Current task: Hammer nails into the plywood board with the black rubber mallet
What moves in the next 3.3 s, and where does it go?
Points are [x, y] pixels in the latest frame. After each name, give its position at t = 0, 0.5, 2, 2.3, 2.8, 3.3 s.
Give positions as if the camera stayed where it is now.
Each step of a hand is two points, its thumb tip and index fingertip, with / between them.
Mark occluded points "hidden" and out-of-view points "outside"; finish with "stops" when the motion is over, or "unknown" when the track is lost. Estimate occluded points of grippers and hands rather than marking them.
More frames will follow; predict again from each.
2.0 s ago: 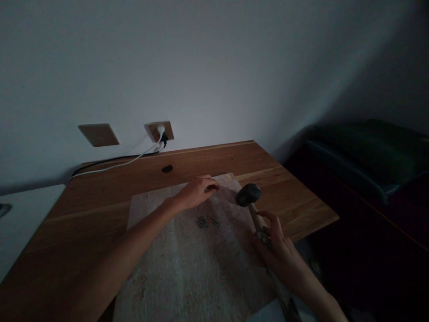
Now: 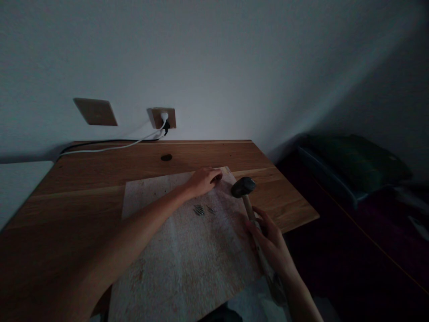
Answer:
black rubber mallet: [252, 217] [252, 217] [241, 197] [242, 195] [237, 199] [239, 200]
left hand: [215, 181]/[220, 181] [215, 182]/[221, 181] [218, 182]/[223, 172] stops
right hand: [248, 220]/[249, 208] [247, 219]/[248, 208] [234, 202]/[234, 196] [235, 200]/[234, 195] [233, 204]/[231, 199] [233, 205]/[232, 200]

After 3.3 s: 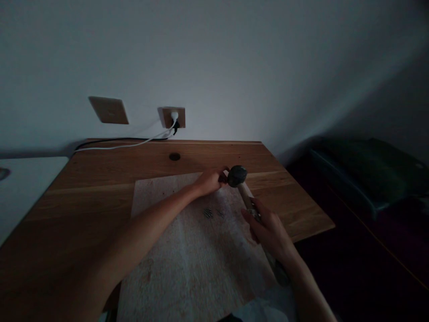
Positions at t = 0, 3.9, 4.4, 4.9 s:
left hand: [222, 183]/[232, 173] [215, 185]/[222, 180] stops

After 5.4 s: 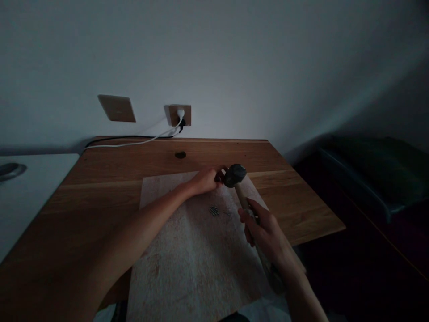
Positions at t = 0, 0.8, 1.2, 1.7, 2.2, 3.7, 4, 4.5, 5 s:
black rubber mallet: [245, 205] [252, 214] [253, 215] [253, 215] [254, 215] [236, 206] [244, 212] [246, 216] [246, 216]
left hand: [220, 183]/[230, 175] [223, 184]/[230, 176] [227, 216]/[237, 213] [212, 177]/[216, 178] [213, 181]/[216, 184] [213, 185]/[221, 175] [212, 186]/[221, 176] [210, 210]/[215, 208] [202, 192]/[208, 195]
right hand: [239, 209]/[237, 206] [249, 219]/[247, 212] [249, 218]/[246, 212] [250, 217]/[246, 212] [250, 218]/[245, 213] [231, 210]/[230, 203] [239, 218]/[239, 210] [243, 221]/[240, 212] [243, 221]/[241, 213]

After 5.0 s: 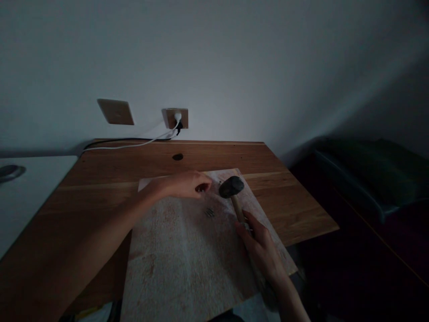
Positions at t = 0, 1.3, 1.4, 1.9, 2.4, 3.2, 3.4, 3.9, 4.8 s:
black rubber mallet: [240, 216] [240, 216] [238, 216] [225, 208] [222, 210] [233, 215] stops
left hand: [198, 194]/[203, 196] [202, 187]/[206, 180] [201, 187]/[205, 179] [199, 188]/[207, 179] [198, 187]/[206, 178] [209, 208]/[214, 211] [210, 209]/[213, 213] [203, 210]/[212, 213] [192, 187]/[192, 187]
right hand: [237, 221]/[236, 214] [236, 221]/[235, 214] [234, 221]/[234, 213] [219, 213]/[218, 207] [215, 212]/[215, 205] [230, 222]/[229, 216] stops

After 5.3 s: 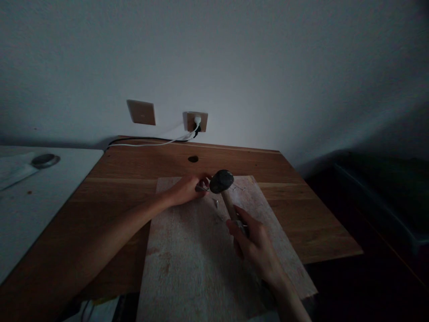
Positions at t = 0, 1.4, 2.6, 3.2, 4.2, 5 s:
black rubber mallet: [233, 214] [245, 225] [244, 226] [245, 226] [239, 222] [220, 213]
left hand: [205, 191]/[212, 183] [206, 196]/[205, 200] [197, 191]/[197, 195] [193, 193]/[195, 198] [198, 191]/[202, 190] [196, 191]/[205, 183]
right hand: [227, 218]/[224, 211] [241, 232]/[237, 225] [241, 231]/[237, 225] [241, 232]/[237, 225] [235, 228]/[233, 220] [215, 219]/[213, 212]

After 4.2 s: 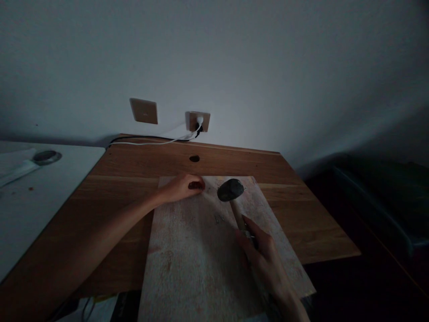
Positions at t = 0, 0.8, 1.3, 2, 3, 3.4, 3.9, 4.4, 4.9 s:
black rubber mallet: [240, 222] [222, 213] [245, 223] [246, 227] [220, 212] [215, 211] [214, 213] [217, 216] [245, 228]
left hand: [200, 190]/[203, 190] [198, 190]/[206, 182] [209, 203]/[212, 198] [218, 218]/[216, 221] [190, 191]/[195, 188] [191, 191]/[196, 183] [188, 191]/[197, 178] [189, 190]/[196, 178] [220, 220]/[221, 226]
right hand: [236, 228]/[234, 220] [217, 218]/[214, 212] [240, 229]/[238, 221] [244, 234]/[242, 223] [214, 219]/[211, 212] [209, 216]/[206, 208] [207, 218]/[205, 210] [212, 222]/[210, 212] [243, 235]/[242, 224]

